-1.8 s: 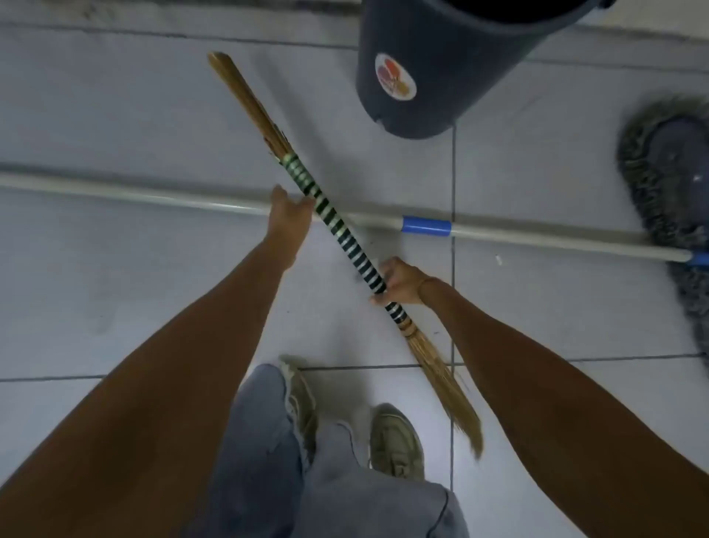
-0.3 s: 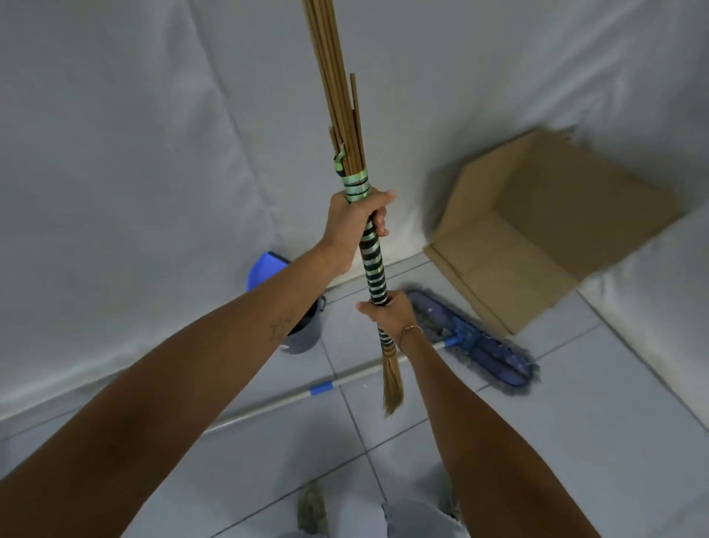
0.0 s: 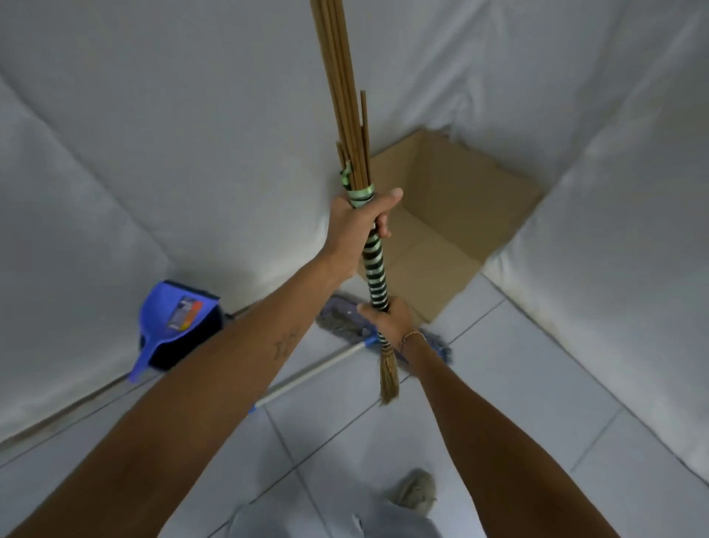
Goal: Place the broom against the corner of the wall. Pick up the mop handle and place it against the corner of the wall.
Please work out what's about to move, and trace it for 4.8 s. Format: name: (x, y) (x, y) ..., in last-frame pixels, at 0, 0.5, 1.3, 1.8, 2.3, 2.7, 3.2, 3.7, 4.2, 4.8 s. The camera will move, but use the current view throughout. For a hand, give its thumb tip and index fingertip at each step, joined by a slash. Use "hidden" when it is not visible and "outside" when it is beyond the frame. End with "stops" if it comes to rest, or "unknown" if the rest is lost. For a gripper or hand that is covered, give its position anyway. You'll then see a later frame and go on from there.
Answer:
straw broom with striped handle: (374, 263) (480, 215) (463, 131) (433, 145) (420, 154) stops
left hand: (396, 200)/(380, 216) (543, 138)/(529, 156) (490, 57)/(478, 67) (447, 89)/(440, 95) (435, 108)/(428, 112) (428, 115)/(421, 119) (419, 134)/(407, 132) (397, 212)/(374, 209) (336, 359)/(303, 372) (169, 440)/(136, 457)
right hand: (358, 309)/(367, 314) (462, 248)/(481, 256) (453, 144)/(470, 148) (433, 155)/(436, 160) (420, 163)/(422, 166) (417, 165)/(419, 169) (437, 159)/(433, 161) (413, 202)/(402, 198) (344, 312)/(331, 297) (208, 385)/(226, 373)

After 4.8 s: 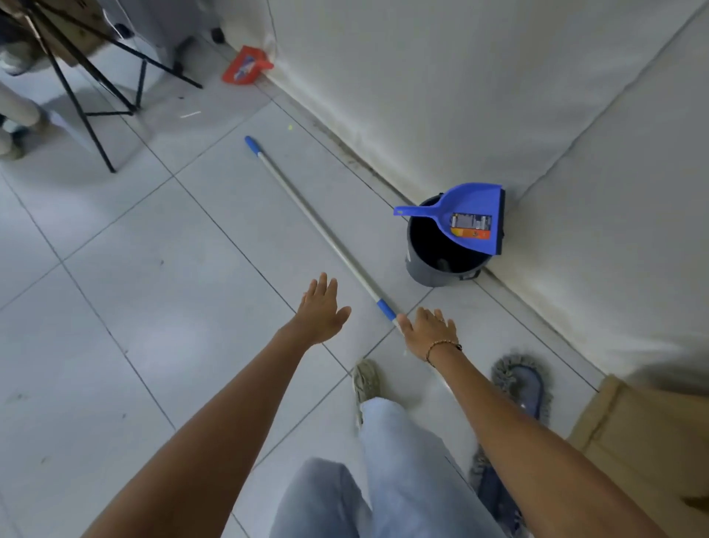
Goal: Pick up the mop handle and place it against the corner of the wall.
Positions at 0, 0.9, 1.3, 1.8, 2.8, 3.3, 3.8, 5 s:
blue flat mop with white handle: (387, 310) (379, 300) (390, 318) (390, 307) (563, 352) outside outside outside
left hand: (347, 306)/(330, 278) (323, 226)/(319, 232) (338, 238)/(338, 243) (325, 184)/(321, 193) unknown
right hand: (403, 315)/(419, 321) (354, 267)/(370, 270) (370, 300)/(379, 305) (372, 302)/(379, 299) (560, 336)/(574, 334) outside outside outside

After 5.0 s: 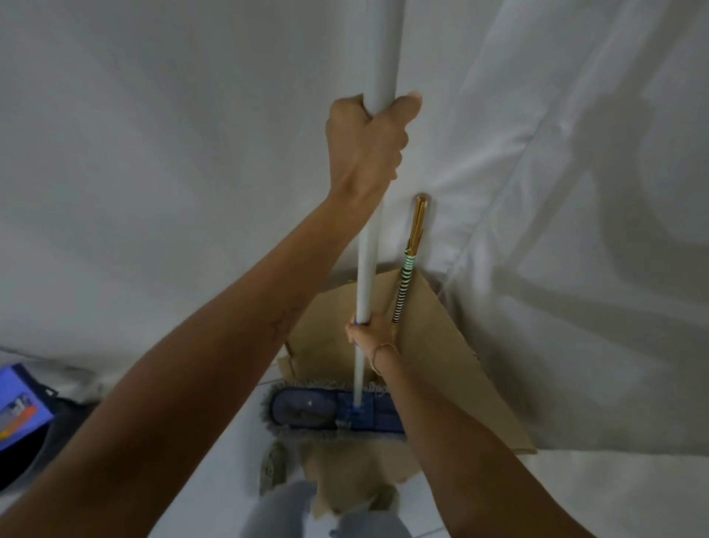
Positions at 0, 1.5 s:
blue flat mop with white handle: (362, 322) (316, 269)
left hand: (412, 102)/(397, 124) (329, 108)/(314, 126)
right hand: (350, 332)/(352, 328) (314, 285)/(320, 284)

